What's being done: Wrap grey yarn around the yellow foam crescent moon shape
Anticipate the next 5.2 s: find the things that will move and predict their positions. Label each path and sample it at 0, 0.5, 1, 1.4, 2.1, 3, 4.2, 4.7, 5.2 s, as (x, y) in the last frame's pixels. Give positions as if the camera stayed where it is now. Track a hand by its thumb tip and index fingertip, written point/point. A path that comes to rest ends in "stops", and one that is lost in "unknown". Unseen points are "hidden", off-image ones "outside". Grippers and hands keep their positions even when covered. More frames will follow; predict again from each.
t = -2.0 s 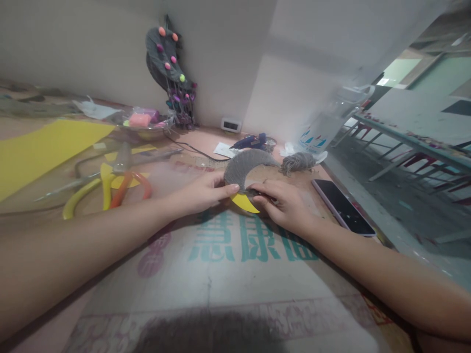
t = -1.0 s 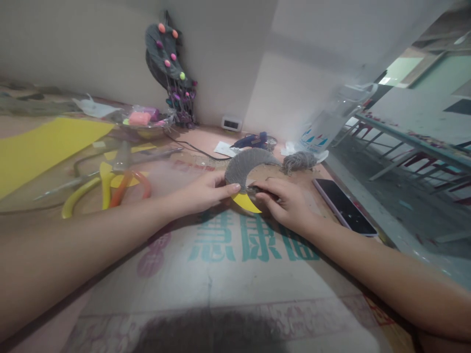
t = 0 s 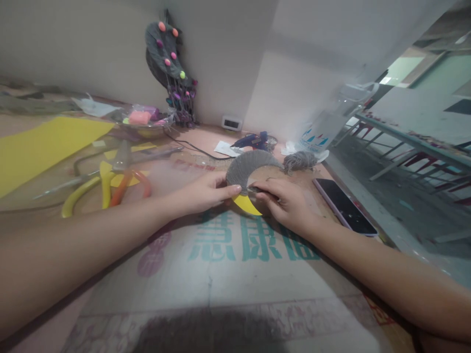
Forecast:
yellow foam crescent wrapped in grey yarn: (238, 175) (237, 174) (237, 175) (238, 177) (238, 176) (239, 178) (240, 178) (237, 173) (232, 162)
small pink thread snips: (263, 193) (263, 192) (263, 193) (263, 195) (266, 195) (264, 197) (264, 196) (270, 193) (268, 184)
left hand: (245, 189)/(240, 195) (245, 190)/(240, 195) (246, 190)/(239, 196) (246, 193)/(243, 195) (246, 194)/(242, 196) (246, 197)/(246, 197) (247, 196)/(249, 194) (247, 189)/(235, 196) (240, 177)/(228, 190)
right hand: (258, 194)/(250, 189) (259, 193)/(250, 187) (258, 194)/(249, 188) (256, 196)/(246, 191) (259, 195)/(250, 189) (258, 197)/(248, 193) (257, 197)/(249, 193) (256, 196)/(258, 192) (257, 186)/(253, 177)

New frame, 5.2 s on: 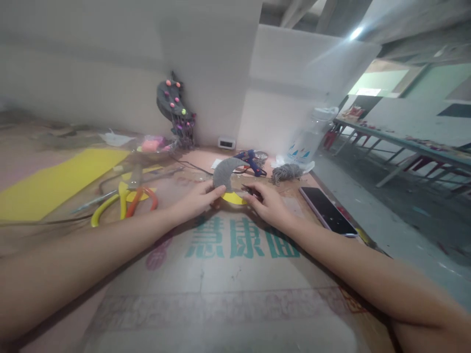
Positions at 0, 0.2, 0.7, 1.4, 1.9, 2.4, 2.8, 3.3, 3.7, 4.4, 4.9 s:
yellow foam crescent wrapped in grey yarn: (222, 176) (222, 176) (222, 177) (218, 182) (219, 179) (221, 177) (226, 184) (230, 183) stops
small pink thread snips: (254, 193) (252, 199) (252, 206) (250, 210) (255, 205) (253, 214) (257, 201) (253, 202) stops
left hand: (228, 188)/(220, 200) (229, 192)/(221, 201) (228, 191)/(227, 188) (231, 196)/(226, 198) (228, 191)/(228, 188) (229, 189)/(226, 184) (226, 190)/(226, 193) (234, 199)/(228, 207) (230, 195)/(225, 208) (229, 196)/(226, 206) (230, 197)/(228, 199)
right hand: (244, 196)/(241, 188) (245, 202)/(240, 197) (247, 209)/(244, 207) (247, 210)/(243, 210) (250, 206)/(246, 206) (243, 208)/(244, 211) (244, 201)/(244, 198) (238, 202)/(248, 213) (238, 202)/(247, 211) (239, 202)/(248, 211) (239, 202)/(245, 208)

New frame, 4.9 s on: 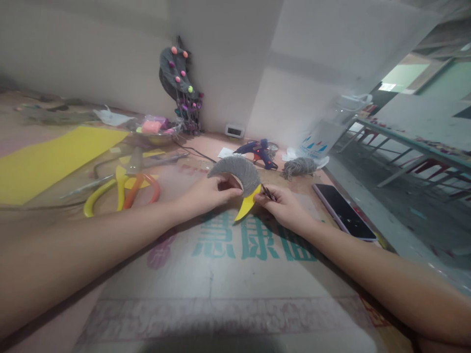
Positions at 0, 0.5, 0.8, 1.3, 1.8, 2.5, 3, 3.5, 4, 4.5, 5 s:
yellow foam crescent wrapped in grey yarn: (246, 174) (242, 179) (238, 181) (240, 180) (239, 179) (236, 178) (235, 176) (235, 177) (239, 181) stops
small pink thread snips: (269, 194) (266, 195) (263, 198) (265, 192) (264, 188) (260, 189) (256, 193) (254, 195) stops
left hand: (242, 190)/(238, 193) (243, 189)/(246, 170) (242, 189)/(241, 175) (243, 191)/(247, 175) (241, 189)/(242, 172) (244, 186)/(241, 177) (246, 184)/(241, 173) (248, 187)/(242, 171) (248, 191)/(243, 176) (241, 183)/(244, 178) (241, 182)/(242, 181)
right hand: (252, 197)/(258, 204) (249, 198)/(254, 207) (250, 202)/(255, 209) (252, 194)/(256, 203) (258, 190)/(254, 192) (258, 191)/(251, 187) (254, 197)/(246, 193) (255, 198)/(248, 197) stops

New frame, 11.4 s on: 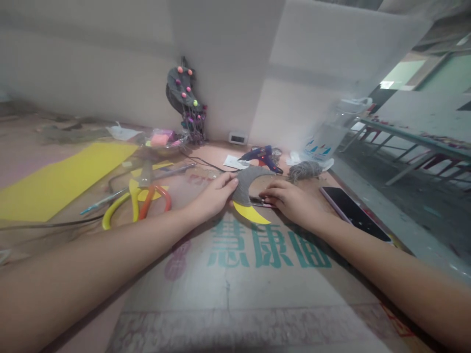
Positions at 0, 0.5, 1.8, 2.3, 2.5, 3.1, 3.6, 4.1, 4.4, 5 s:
yellow foam crescent wrapped in grey yarn: (242, 190) (242, 191) (239, 186) (226, 171) (233, 177) (250, 184) (250, 186) (250, 185) (252, 182) (252, 182)
small pink thread snips: (263, 203) (262, 201) (266, 199) (273, 198) (280, 195) (274, 206) (278, 206) (279, 205) stops
left hand: (241, 180)/(242, 185) (242, 181)/(243, 185) (238, 178)/(238, 184) (223, 167)/(224, 174) (229, 172)/(232, 176) (252, 192)/(253, 189) (251, 195)/(255, 197) (251, 195)/(250, 200) (251, 194)/(249, 200) (249, 193)/(243, 202)
right hand: (266, 196)/(260, 197) (267, 201)/(262, 200) (261, 203)/(259, 192) (266, 201)/(261, 190) (273, 198)/(266, 188) (261, 208)/(260, 213) (262, 205)/(258, 207) (263, 204)/(263, 209) (265, 200)/(266, 207) (266, 200)/(267, 206)

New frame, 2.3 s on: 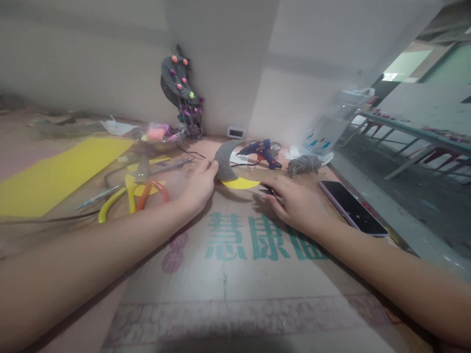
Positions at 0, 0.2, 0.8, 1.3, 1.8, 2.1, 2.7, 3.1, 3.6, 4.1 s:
yellow foam crescent wrapped in grey yarn: (224, 166) (230, 172) (247, 178) (248, 180) (248, 179) (250, 176) (250, 176) (253, 174) (240, 181) (245, 176)
small pink thread snips: (271, 192) (278, 189) (272, 201) (275, 200) (277, 199) (278, 196) (277, 196) (278, 197) (264, 212) (272, 199)
left hand: (221, 161)/(221, 168) (227, 166)/(230, 170) (249, 186)/(251, 183) (249, 189)/(253, 192) (248, 189)/(248, 194) (248, 188)/(246, 194) (246, 187)/(241, 196) (245, 183)/(245, 174) (251, 191)/(249, 193) (250, 184)/(247, 190)
right hand: (264, 195)/(259, 184) (271, 192)/(263, 182) (259, 202)/(258, 207) (260, 199)/(256, 201) (260, 198)/(261, 203) (263, 194)/(264, 201) (263, 195)/(265, 201) (265, 195)/(264, 199) (256, 212)/(253, 205) (262, 193)/(260, 197)

